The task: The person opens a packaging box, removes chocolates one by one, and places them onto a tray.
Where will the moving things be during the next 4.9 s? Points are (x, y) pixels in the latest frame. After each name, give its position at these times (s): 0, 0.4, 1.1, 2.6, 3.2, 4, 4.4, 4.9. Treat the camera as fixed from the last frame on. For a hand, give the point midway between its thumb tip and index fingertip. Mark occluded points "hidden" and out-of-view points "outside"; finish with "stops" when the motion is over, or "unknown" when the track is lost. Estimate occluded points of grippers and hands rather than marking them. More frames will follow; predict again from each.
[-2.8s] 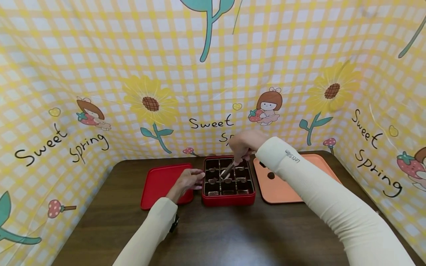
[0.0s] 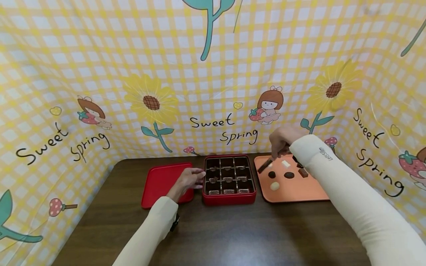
metal tongs: (266, 164) (240, 161) (217, 169) hidden hidden (214, 172) (216, 169) (225, 164)
rectangular brown chocolate: hidden hidden hidden hidden hidden hidden (210, 175) (216, 168)
right hand: (269, 159) (243, 156) (220, 163) (213, 171) (213, 172) (215, 168) (220, 165) (232, 158)

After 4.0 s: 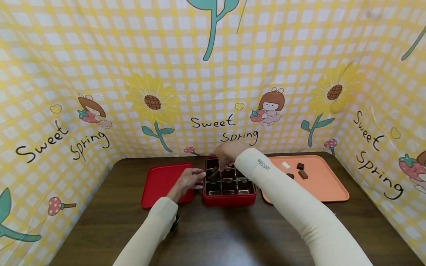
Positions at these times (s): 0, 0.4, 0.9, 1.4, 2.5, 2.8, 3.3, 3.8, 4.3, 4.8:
metal tongs: (215, 172) (217, 170) (226, 164) (245, 161) (287, 169) (295, 175) (298, 181) (299, 177) (286, 167) (267, 160)
rectangular brown chocolate: hidden (211, 175) (217, 169) (234, 166) (274, 172) (283, 178) (286, 183) stops
right hand: (216, 169) (221, 166) (233, 159) (252, 159) (292, 171) (297, 176) (300, 181) (301, 179) (288, 169) (265, 162)

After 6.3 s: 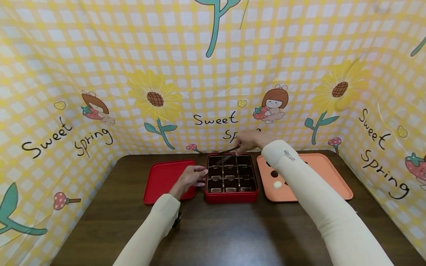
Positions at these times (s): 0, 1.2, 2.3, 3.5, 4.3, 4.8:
right hand: (232, 154) (223, 155) (222, 158) stops

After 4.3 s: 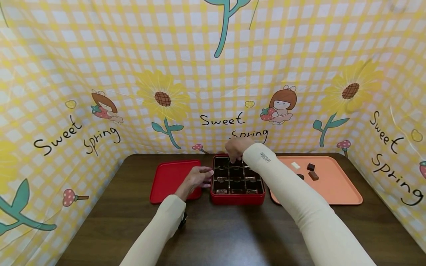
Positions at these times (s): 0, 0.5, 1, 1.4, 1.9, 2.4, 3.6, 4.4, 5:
metal tongs: hidden (228, 161) (227, 159) (233, 155) (256, 152) (283, 157) (326, 180) (318, 178) (285, 198)
brown chocolate piece: hidden hidden (220, 164) (224, 159) (247, 156) (273, 160) (313, 183) stops
right hand: (226, 160) (227, 159) (230, 154) (238, 152) (261, 152) (290, 157) (330, 182) (318, 180) (287, 200)

